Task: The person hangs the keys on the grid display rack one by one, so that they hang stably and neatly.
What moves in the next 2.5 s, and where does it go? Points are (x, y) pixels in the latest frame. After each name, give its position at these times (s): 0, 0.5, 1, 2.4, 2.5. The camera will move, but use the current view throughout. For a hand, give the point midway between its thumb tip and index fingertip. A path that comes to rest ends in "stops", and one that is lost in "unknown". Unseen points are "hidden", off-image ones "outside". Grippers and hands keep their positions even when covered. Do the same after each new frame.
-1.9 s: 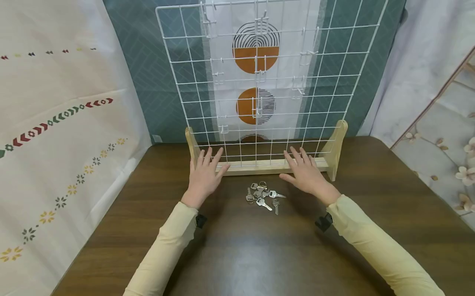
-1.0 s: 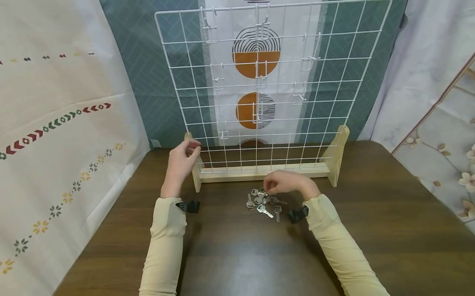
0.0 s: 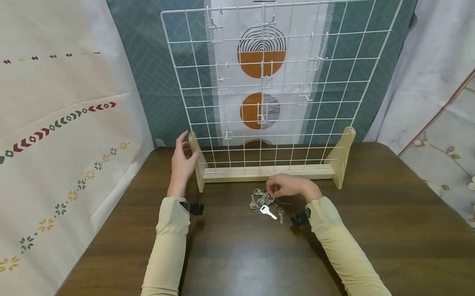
silver key on a ring: (269, 200) (274, 191) (273, 175) (255, 112) (248, 103)
right hand: (271, 197) (271, 187) (269, 171) (251, 99) (246, 85)

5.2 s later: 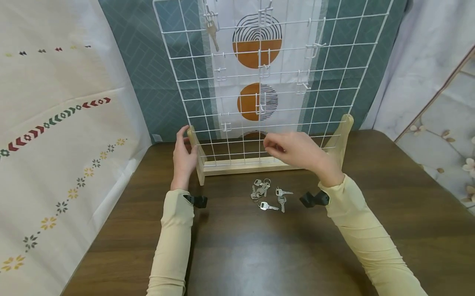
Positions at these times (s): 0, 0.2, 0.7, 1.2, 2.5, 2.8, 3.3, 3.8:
silver key on a ring: (283, 192) (283, 192) (283, 192) (282, 192) (281, 164) (280, 164) (280, 162) (268, 113)
right hand: (265, 148) (268, 165) (274, 181) (275, 191) (276, 161) (276, 157) (278, 150) (269, 97)

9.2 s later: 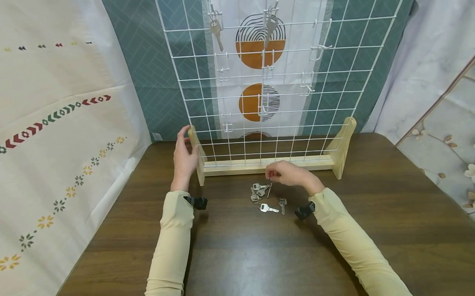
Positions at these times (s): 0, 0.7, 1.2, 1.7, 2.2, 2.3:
silver key on a ring: (269, 188) (268, 183) (258, 169) (242, 127) (231, 97) (229, 86)
right hand: (267, 179) (264, 179) (254, 160) (238, 115) (226, 78) (226, 72)

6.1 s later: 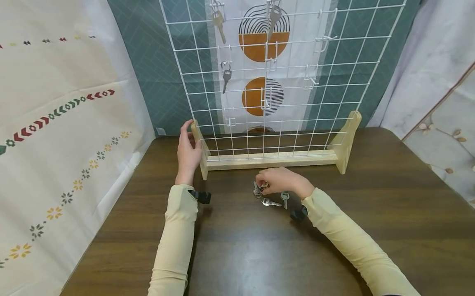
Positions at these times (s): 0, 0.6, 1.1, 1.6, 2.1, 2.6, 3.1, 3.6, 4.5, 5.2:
silver key on a ring: (263, 187) (265, 187) (267, 186) (271, 177) (270, 161) (273, 107) (274, 76) (271, 74) stops
right hand: (261, 192) (262, 191) (265, 185) (268, 172) (267, 151) (271, 91) (274, 54) (273, 57) (270, 137) (258, 190)

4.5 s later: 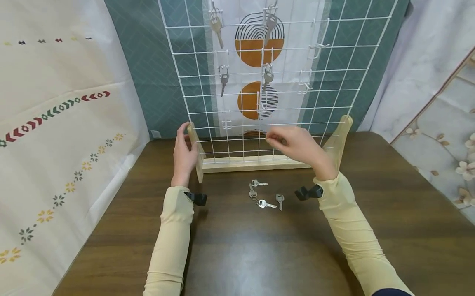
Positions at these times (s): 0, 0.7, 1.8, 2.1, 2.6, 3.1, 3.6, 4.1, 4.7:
silver key on a ring: (252, 192) (253, 193) (256, 177) (264, 164) (297, 106) (327, 54) (320, 54) (316, 60) (316, 60)
right hand: (266, 139) (254, 191) (254, 176) (260, 162) (294, 93) (328, 31) (328, 34) (326, 56) (279, 159)

